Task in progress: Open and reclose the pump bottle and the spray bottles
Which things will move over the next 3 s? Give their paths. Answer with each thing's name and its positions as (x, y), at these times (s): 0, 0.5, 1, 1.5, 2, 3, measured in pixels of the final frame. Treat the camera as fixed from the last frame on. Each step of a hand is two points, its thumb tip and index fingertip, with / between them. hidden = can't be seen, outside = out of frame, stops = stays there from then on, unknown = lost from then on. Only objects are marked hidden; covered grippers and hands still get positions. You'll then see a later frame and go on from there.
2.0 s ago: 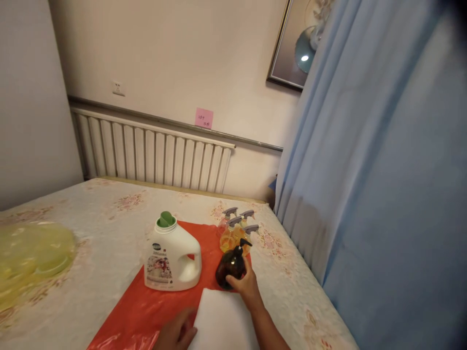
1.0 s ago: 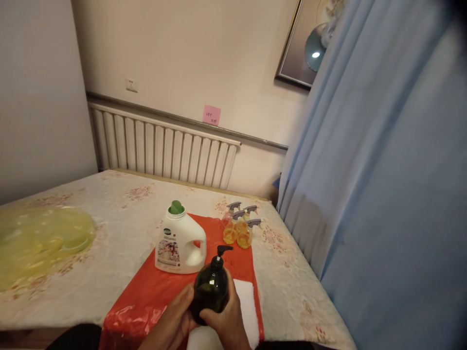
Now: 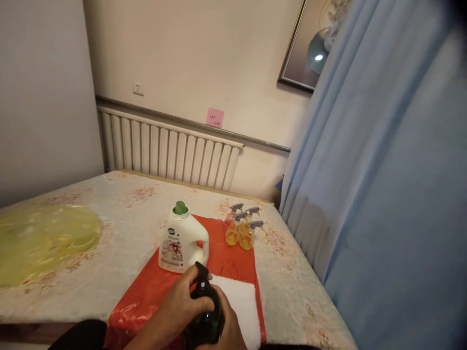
dark green pump bottle: (203, 319) (203, 319) (203, 319) (203, 321) (204, 318) (209, 306)
black pump head with tube: (202, 273) (204, 278) (204, 277) (206, 276) (199, 262) (141, 249)
left hand: (207, 302)/(212, 276) (204, 305)/(209, 285) (201, 302)/(208, 285) (199, 302)/(214, 281) (201, 283)/(205, 264) (145, 252)/(147, 247)
right hand: outside/(204, 287) outside/(206, 288) outside/(206, 287) outside/(208, 284) outside/(208, 286) (205, 336)/(214, 277)

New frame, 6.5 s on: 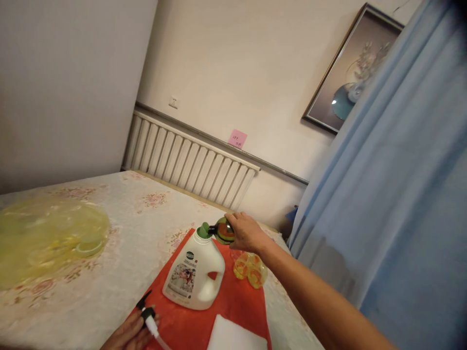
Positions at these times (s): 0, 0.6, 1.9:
dark green pump bottle: (225, 230) (224, 229) (219, 221)
right hand: (231, 246)/(226, 222) (231, 241)/(226, 221) (228, 224)/(216, 212)

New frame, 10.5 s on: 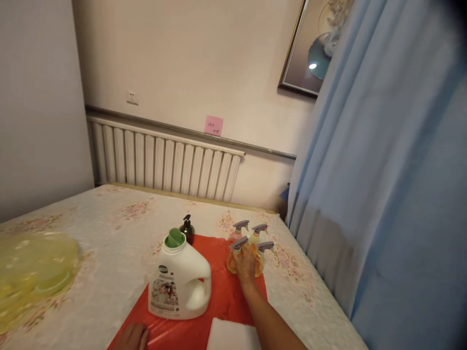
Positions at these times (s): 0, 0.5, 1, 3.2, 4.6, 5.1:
yellow spray bottle: (233, 262) (231, 283) (227, 298) outside outside outside
gray trigger spray head: (240, 243) (241, 254) (238, 269) (220, 318) (216, 349) (214, 347)
right hand: (236, 248)/(238, 248) (237, 266)/(235, 267) (234, 285)/(232, 281) outside outside outside

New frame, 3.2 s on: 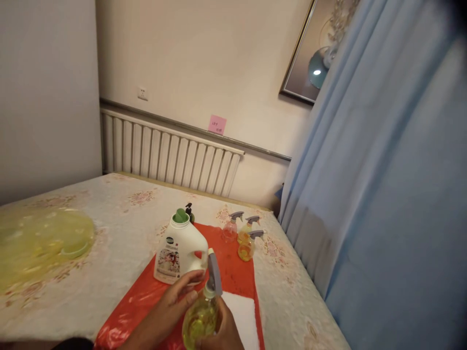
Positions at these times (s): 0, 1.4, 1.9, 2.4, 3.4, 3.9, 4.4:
yellow spray bottle: (200, 322) (201, 342) (201, 344) (199, 344) outside (195, 349) (197, 349)
gray trigger spray head: (214, 274) (211, 289) (209, 290) (206, 290) (202, 290) (194, 266) hidden
left hand: (197, 289)/(202, 274) (209, 308)/(214, 295) (207, 311)/(210, 294) unknown
right hand: (194, 348)/(201, 296) outside/(200, 309) outside/(198, 310) outside/(195, 311) outside/(191, 321) outside/(194, 325) outside/(197, 318)

